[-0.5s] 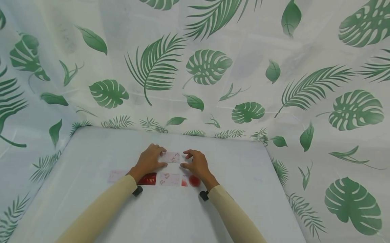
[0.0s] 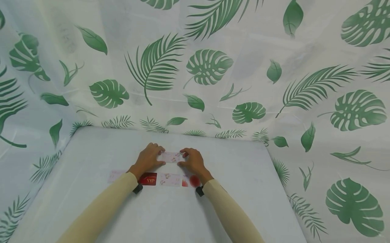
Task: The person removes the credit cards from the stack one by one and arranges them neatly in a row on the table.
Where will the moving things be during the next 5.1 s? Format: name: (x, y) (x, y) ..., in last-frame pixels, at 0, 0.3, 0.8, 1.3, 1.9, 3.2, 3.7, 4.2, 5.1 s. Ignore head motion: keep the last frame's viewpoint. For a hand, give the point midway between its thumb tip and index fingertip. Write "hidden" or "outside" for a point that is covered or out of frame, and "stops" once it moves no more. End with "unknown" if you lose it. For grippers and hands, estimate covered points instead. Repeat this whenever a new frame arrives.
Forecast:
pale pink floral card: (171, 157) (171, 157) (171, 157) (172, 156) (176, 157) (189, 162) (194, 166) (198, 170) (207, 176)
left hand: (172, 157) (172, 157) (172, 156) (173, 155) (178, 156) (190, 162) (196, 165) (200, 169) (208, 175)
right hand: (186, 157) (185, 157) (185, 157) (185, 156) (190, 157) (202, 162) (207, 166) (212, 170) (220, 176)

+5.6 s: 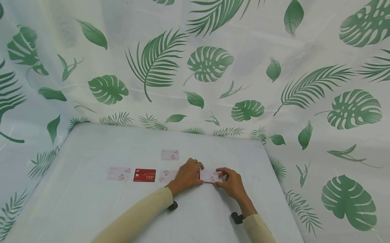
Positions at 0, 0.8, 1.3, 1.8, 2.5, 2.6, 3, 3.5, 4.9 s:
left hand: (210, 174) (214, 178) (214, 178) (211, 173) (200, 166) (199, 166) (192, 162) (184, 159) (173, 154)
right hand: (222, 176) (226, 178) (226, 179) (223, 172) (212, 166) (210, 165) (203, 163) (196, 160) (183, 154)

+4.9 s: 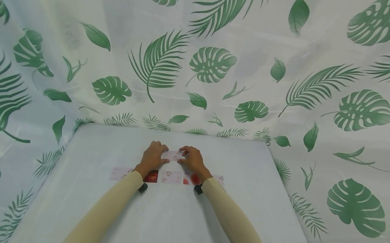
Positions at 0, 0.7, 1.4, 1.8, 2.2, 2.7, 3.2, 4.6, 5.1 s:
pale pink floral card: (172, 155) (172, 154) (174, 156) (178, 156) (182, 157) (187, 159) (194, 162) (204, 169) (203, 170)
left hand: (176, 155) (175, 155) (177, 155) (181, 156) (184, 156) (190, 158) (197, 161) (207, 167) (207, 168)
right hand: (186, 155) (185, 154) (186, 156) (189, 156) (193, 157) (198, 158) (206, 162) (217, 168) (217, 169)

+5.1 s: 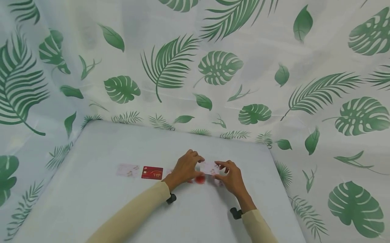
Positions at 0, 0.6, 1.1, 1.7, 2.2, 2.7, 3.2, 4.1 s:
pale pink floral card: (210, 167) (219, 172) (224, 174) (229, 178) (232, 179) (234, 180) (236, 181) (237, 182)
left hand: (211, 167) (218, 171) (222, 172) (227, 175) (230, 177) (232, 178) (234, 179) (235, 180)
right hand: (220, 169) (229, 173) (234, 175) (240, 178) (244, 180) (247, 181) (249, 182) (250, 183)

